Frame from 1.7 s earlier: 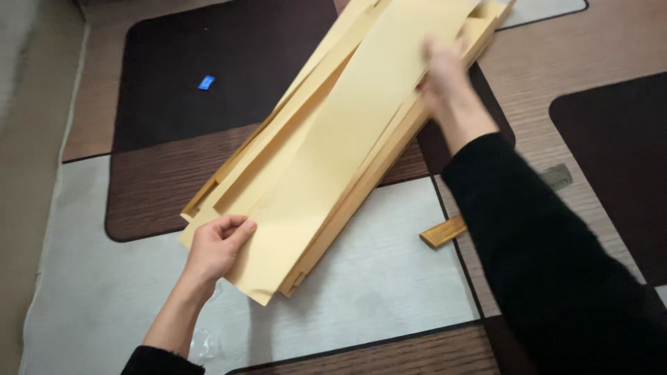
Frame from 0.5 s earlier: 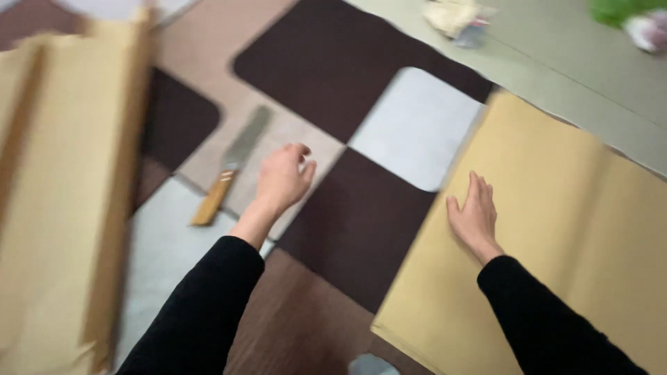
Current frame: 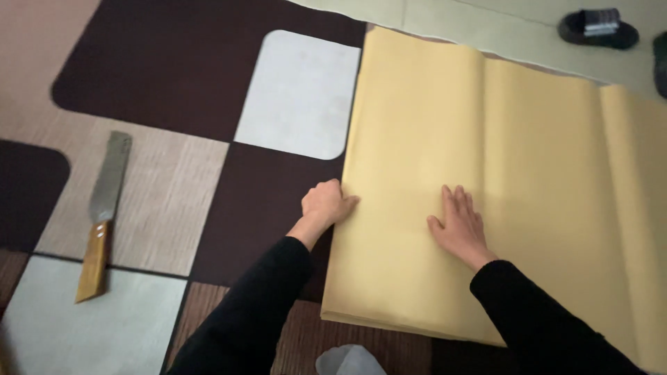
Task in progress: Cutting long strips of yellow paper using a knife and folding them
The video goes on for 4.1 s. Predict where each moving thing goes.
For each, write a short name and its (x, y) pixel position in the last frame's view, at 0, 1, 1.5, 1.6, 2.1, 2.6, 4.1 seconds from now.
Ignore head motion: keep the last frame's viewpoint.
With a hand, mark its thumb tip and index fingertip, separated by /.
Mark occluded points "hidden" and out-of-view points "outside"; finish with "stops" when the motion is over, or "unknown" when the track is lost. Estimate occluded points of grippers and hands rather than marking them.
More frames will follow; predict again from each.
large yellow paper sheet: (521, 198) (521, 198) (524, 203) (523, 202) (523, 201) (536, 205) (499, 168)
stack of large yellow paper sheets: (521, 203) (521, 203) (524, 208) (522, 208) (523, 207) (533, 212) (504, 205)
left hand: (356, 198)/(338, 193) (359, 199)/(353, 200) (365, 188)/(338, 186) (365, 183)/(334, 182) (369, 184)/(352, 186) (449, 220)/(435, 180) (344, 99)/(339, 95)
right hand: (429, 219)/(444, 188) (426, 220)/(448, 190) (433, 223)/(454, 197) (431, 224)/(455, 197) (432, 223)/(456, 199) (423, 161)/(435, 169) (365, 183)/(372, 162)

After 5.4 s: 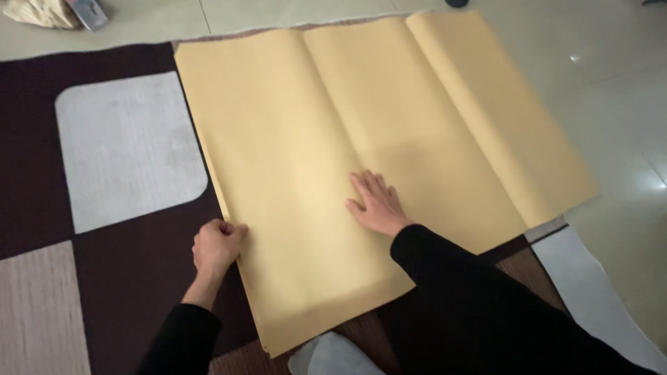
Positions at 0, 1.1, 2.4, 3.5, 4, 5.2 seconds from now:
large yellow paper sheet: (380, 156) (238, 191) (157, 215) (188, 227) (189, 229) (186, 221)
left hand: (245, 230)/(235, 233) (61, 374)/outside outside outside outside outside
right hand: (347, 203)/(351, 174) (190, 297)/(174, 269) (100, 354)/(122, 340) (143, 338)/(163, 326) stops

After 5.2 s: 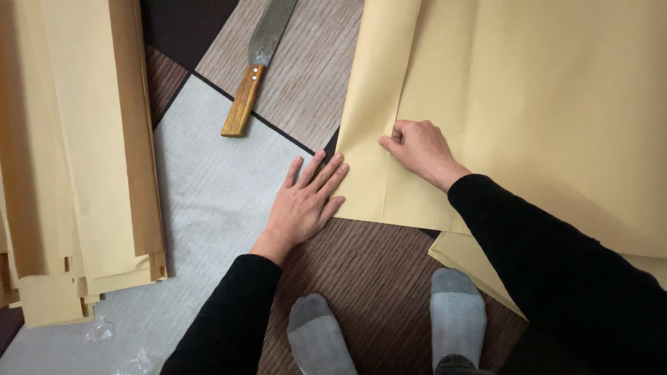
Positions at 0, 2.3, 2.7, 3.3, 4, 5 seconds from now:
knife with wooden handle: (258, 58) (258, 58) (258, 58) (258, 58) (262, 61) (321, 256)
large yellow paper sheet: (516, 94) (504, 37) (498, 18) (473, 65) stops
right hand: (381, 142)/(397, 148) outside (337, 25)/outside (343, 111)/(348, 76) (349, 94)/(351, 73) (342, 87)/(350, 78)

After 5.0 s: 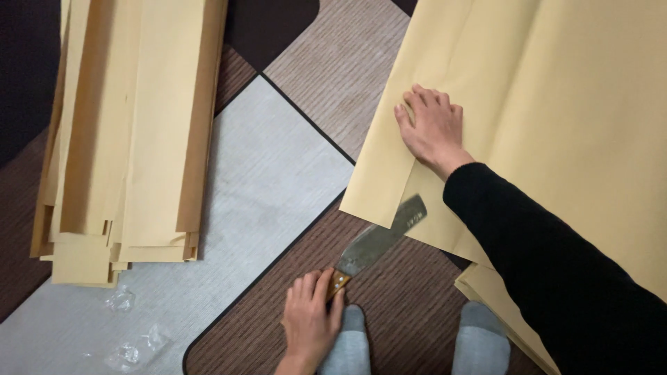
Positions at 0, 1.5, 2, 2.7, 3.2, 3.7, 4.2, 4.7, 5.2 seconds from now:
knife with wooden handle: (349, 266) (343, 228) (340, 222) (339, 187) (355, 136) (358, 121) (355, 125) (365, 114) (374, 79)
left hand: (343, 289)/(332, 270) (341, 254)/(327, 237) (337, 250)/(323, 232) (335, 213)/(325, 195) (352, 162)/(339, 143) (380, 171)/(381, 157) (349, 148)/(335, 126) (359, 135)/(349, 117) (369, 97)/(360, 78)
right hand: (398, 106)/(404, 101) (393, 121)/(406, 99) (393, 121)/(406, 98) (389, 123)/(410, 95) (387, 127)/(417, 93) (418, 59)/(431, 64) (425, 11)/outside (429, 6)/outside (429, 6)/outside

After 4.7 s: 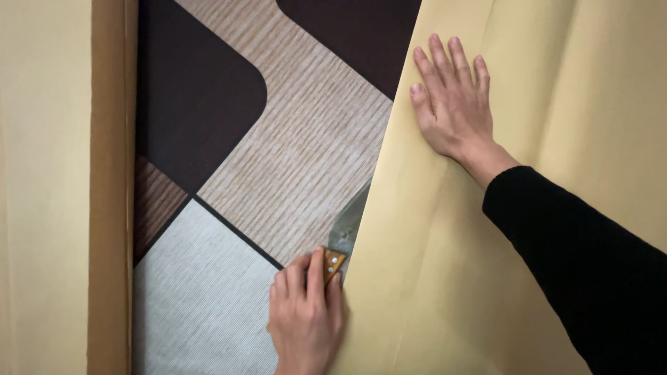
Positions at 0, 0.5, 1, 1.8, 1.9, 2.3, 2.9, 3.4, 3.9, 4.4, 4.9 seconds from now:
knife with wooden handle: (341, 240) (350, 182) (374, 92) outside (344, 18) (276, 177) (270, 179) stops
long yellow paper strip: hidden hidden hidden hidden hidden hidden (403, 185) (309, 137) (42, 225) (67, 204) (26, 315)
left hand: (335, 274)/(319, 248) (344, 216)/(330, 190) (371, 129)/(356, 102) (378, 14)/outside (343, 55)/(325, 31) (276, 201)/(256, 184) (374, 244)/(344, 227) (237, 193)/(239, 188) outside/(9, 332) (20, 328)/(26, 325) (327, 295)/(298, 268)
right hand: (415, 86)/(417, 48) (414, 84)/(425, 42) (410, 93)/(427, 44) (408, 93)/(425, 50) (411, 91)/(426, 61) (403, 108)/(421, 94) (407, 357)/(401, 302) (414, 344)/(403, 289) (411, 326)/(404, 276) (417, 337)/(432, 273) (402, 334)/(410, 269)

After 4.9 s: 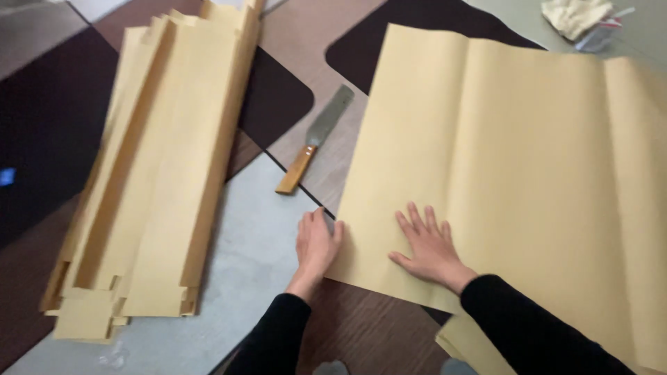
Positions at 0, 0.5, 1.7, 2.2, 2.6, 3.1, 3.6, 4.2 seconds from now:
large yellow paper sheet: (516, 193) (511, 193) (527, 204) (528, 213) (529, 214) (530, 216) (528, 201) (530, 203)
left hand: (340, 225)/(322, 210) (336, 237)/(330, 223) (373, 273)/(380, 242) (377, 280)/(386, 251) stops
right hand: (390, 254)/(398, 214) (380, 257)/(388, 218) (404, 230)/(412, 237) (409, 233)/(418, 240) (411, 235)/(420, 241) (410, 235)/(422, 243) (376, 263)/(371, 239) (380, 209)/(378, 187)

